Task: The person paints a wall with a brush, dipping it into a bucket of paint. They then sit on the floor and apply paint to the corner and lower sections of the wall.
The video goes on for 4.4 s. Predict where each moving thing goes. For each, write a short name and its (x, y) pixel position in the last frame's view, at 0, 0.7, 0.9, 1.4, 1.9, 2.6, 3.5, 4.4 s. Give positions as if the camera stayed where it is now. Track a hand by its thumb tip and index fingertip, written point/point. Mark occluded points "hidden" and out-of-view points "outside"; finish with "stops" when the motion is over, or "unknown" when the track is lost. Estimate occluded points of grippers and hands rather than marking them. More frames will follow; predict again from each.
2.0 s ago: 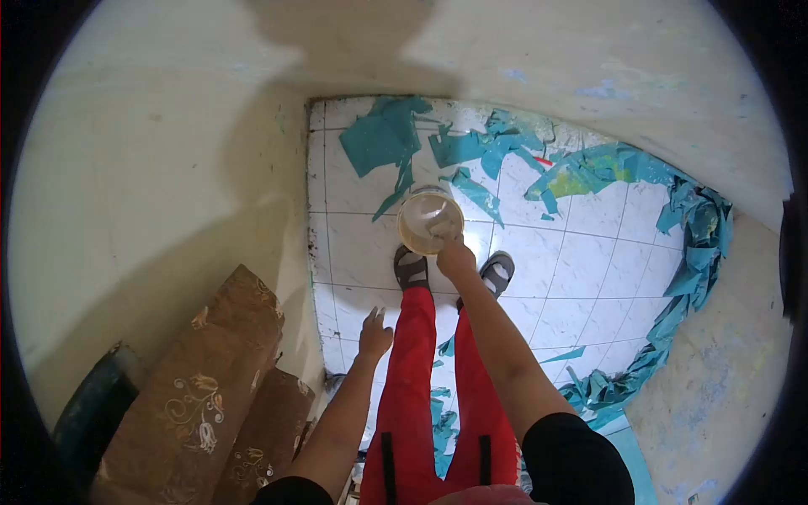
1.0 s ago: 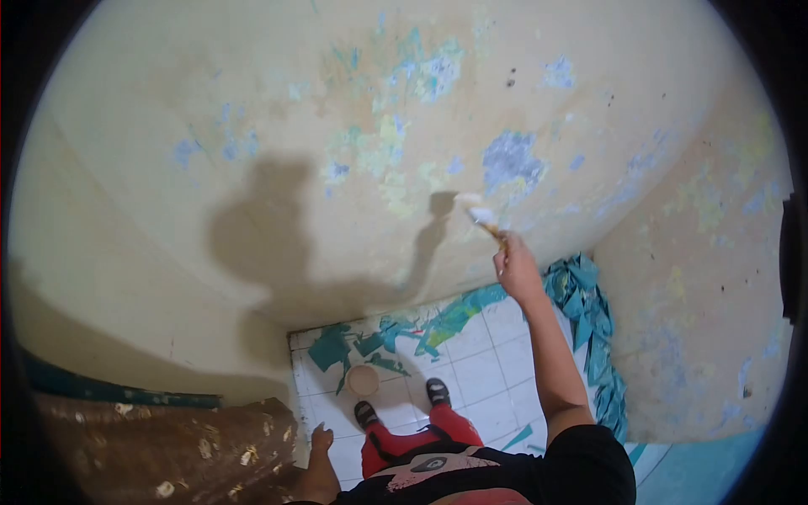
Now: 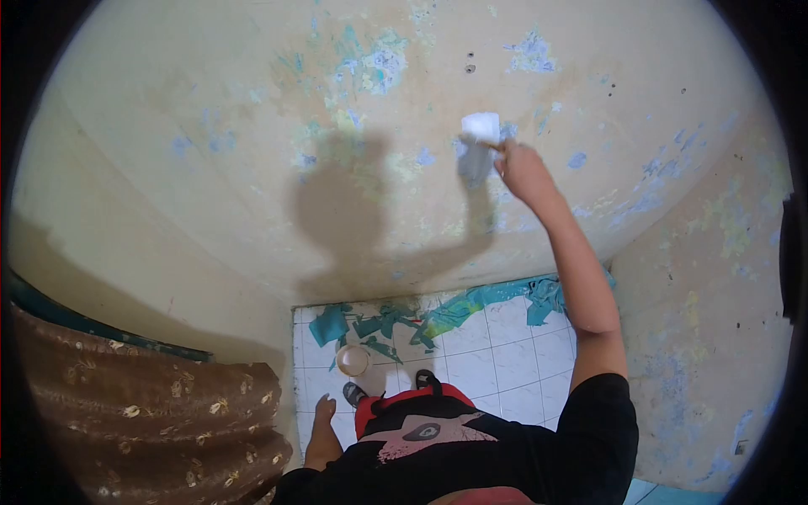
wide paintbrush with wooden handle: (484, 144) (466, 194) (462, 213) (470, 96) (469, 154) (452, 168) (430, 216) (402, 78)
left hand: (332, 400)/(327, 395) (322, 408)/(317, 404) (325, 407)/(321, 403) (332, 397)/(327, 391) (325, 411)/(320, 407) (330, 398)/(325, 393) (318, 409)/(315, 405) (312, 404)/(308, 397)
right hand: (501, 161)/(507, 151) (460, 231)/(470, 214) (464, 240)/(475, 227) (493, 114)/(503, 107) (459, 200)/(471, 185) (461, 178)/(470, 171) (429, 248)/(440, 232) (400, 132)/(416, 113)

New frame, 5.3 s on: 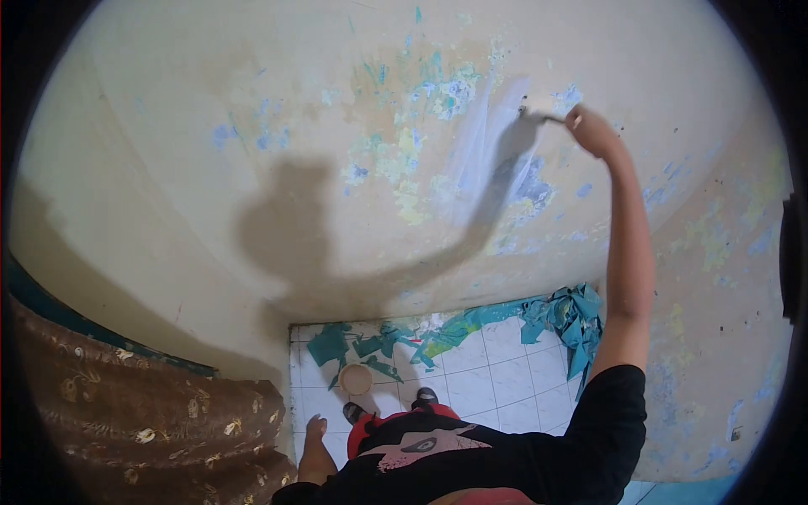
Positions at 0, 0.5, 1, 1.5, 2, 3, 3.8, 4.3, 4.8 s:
wide paintbrush with wooden handle: (544, 115) (520, 182) (516, 217) (579, 116) (515, 245) (562, 198) (528, 230) (605, 133) (529, 224)
left hand: (325, 418)/(319, 414) (322, 417)/(316, 413) (331, 423)/(328, 421) (339, 407)/(333, 401) (333, 418)/(327, 415) (336, 409)/(329, 404) (340, 417)/(336, 412) (345, 416)/(336, 411) (346, 427)/(338, 421)
right hand: (568, 121)/(572, 121) (506, 215)/(520, 206) (522, 224)/(527, 219) (577, 153)/(588, 144) (519, 261)/(526, 256) (571, 211)/(571, 211) (531, 254)/(533, 247) (621, 154)/(624, 147) (527, 249)/(534, 241)

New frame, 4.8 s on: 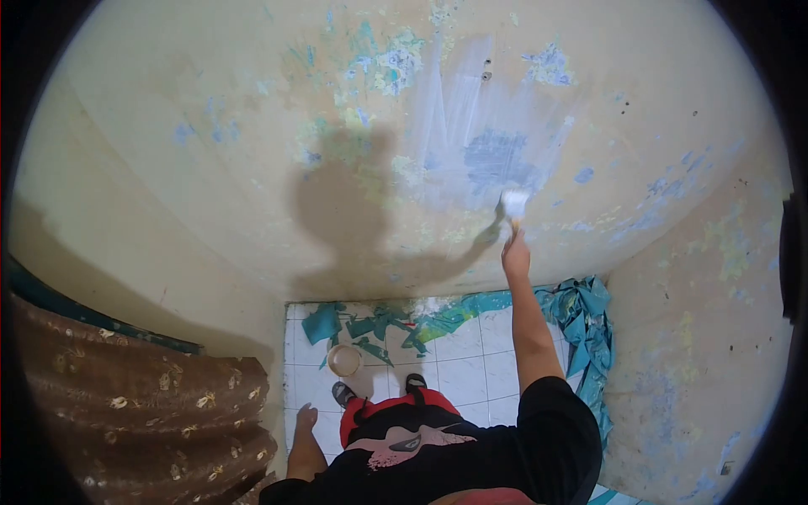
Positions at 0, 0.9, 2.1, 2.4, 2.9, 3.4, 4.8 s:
wide paintbrush with wooden handle: (514, 211) (594, 119) (493, 354) (496, 318) (492, 164) (529, 64) (422, 144)
left hand: (314, 409)/(309, 403) (332, 407)/(325, 401) (296, 347)/(294, 341) (303, 372)/(301, 371) (309, 349)/(307, 344) (325, 367)/(322, 364) (272, 420)/(270, 416)
right hand: (509, 239)/(520, 231) (592, 152)/(604, 145) (490, 365)/(497, 363) (493, 330)/(501, 327) (513, 181)/(518, 174) (537, 107)/(543, 102) (414, 183)/(436, 170)

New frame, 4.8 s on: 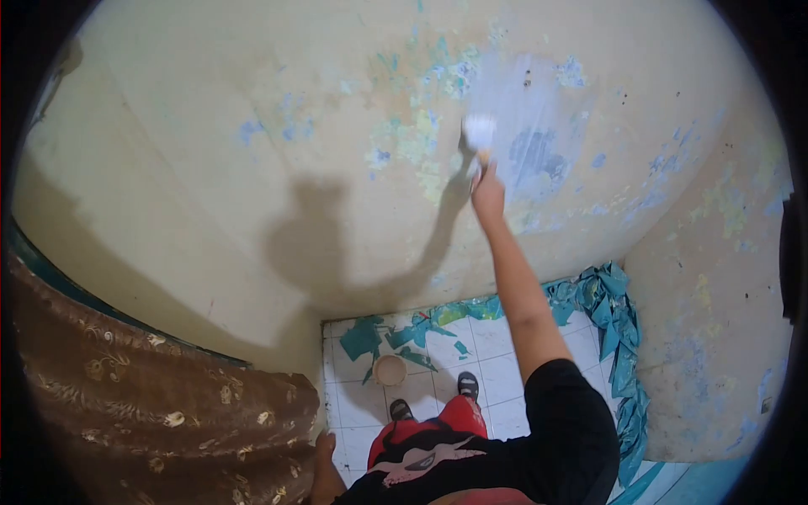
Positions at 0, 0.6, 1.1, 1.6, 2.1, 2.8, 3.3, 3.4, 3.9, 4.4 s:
wide paintbrush with wooden handle: (481, 140) (471, 69) (456, 140) (488, 157) (490, 71) (422, 27) (447, 166) (442, 188) (445, 58) (469, 97)
left hand: (332, 432)/(328, 429) (330, 441)/(326, 435) (334, 436)/(331, 431) (319, 433)/(319, 429) (330, 428)/(326, 424) (338, 450)/(335, 443) (325, 440)/(321, 434) (324, 442)/(324, 439) (324, 427)/(323, 423) (338, 444)/(332, 435)
right hand: (478, 173)/(494, 161) (497, 68)/(501, 67) (455, 174)/(469, 166) (505, 156)/(507, 155) (490, 107)/(511, 96) (449, 20)/(451, 18) (445, 196)/(461, 181) (447, 210)/(460, 195) (460, 55)/(468, 46) (471, 134)/(477, 127)

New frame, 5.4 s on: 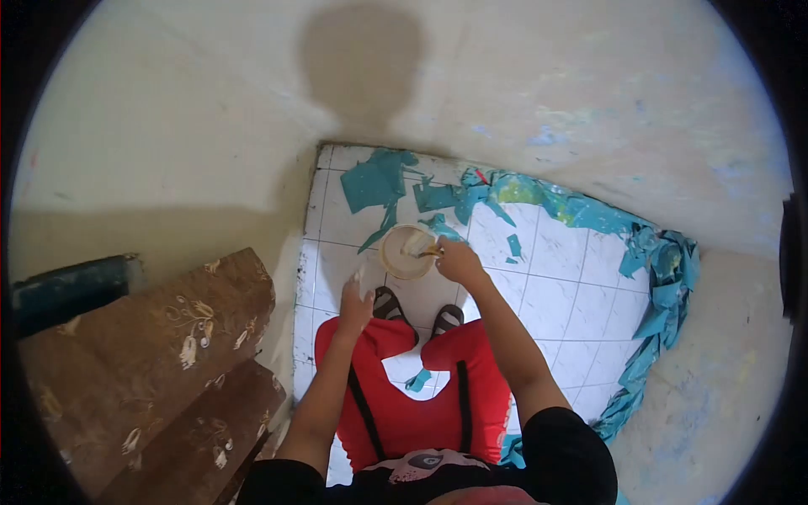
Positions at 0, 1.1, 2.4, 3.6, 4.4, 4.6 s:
wide paintbrush with wooden handle: (424, 247) (398, 261) (413, 259) (418, 260) (425, 249) (432, 247)
left hand: (371, 291)/(360, 271) (313, 213)/(327, 204) (333, 213)/(335, 225) (330, 209)/(342, 207) (348, 207)/(356, 213) (349, 208)/(356, 217)
right hand: (441, 258)/(443, 246) (406, 262)/(409, 254) (421, 260)/(426, 252) (423, 264)/(424, 257) (437, 249)/(434, 244) (450, 242)/(444, 238)

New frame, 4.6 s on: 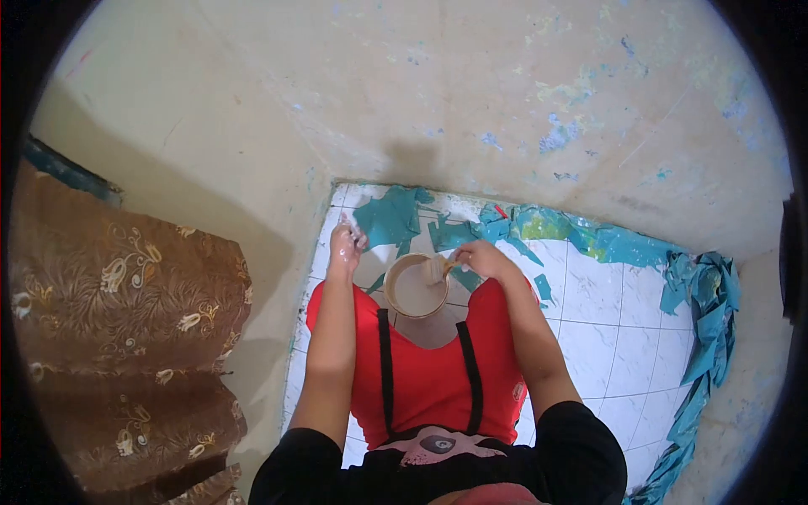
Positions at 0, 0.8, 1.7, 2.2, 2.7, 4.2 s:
wide paintbrush with wooden handle: (441, 268) (412, 225) (337, 190) (338, 184) (316, 159) outside
left hand: (346, 215)/(353, 225) (330, 191)/(337, 206) (244, 224)/(245, 212) (245, 224)/(249, 215) (242, 222)/(247, 214) (242, 232)/(248, 224)
right hand: (462, 260)/(456, 258) (454, 240)/(444, 231) (335, 192)/(333, 194) (327, 191)/(327, 188) (306, 175)/(307, 176) (179, 6)/(186, 2)

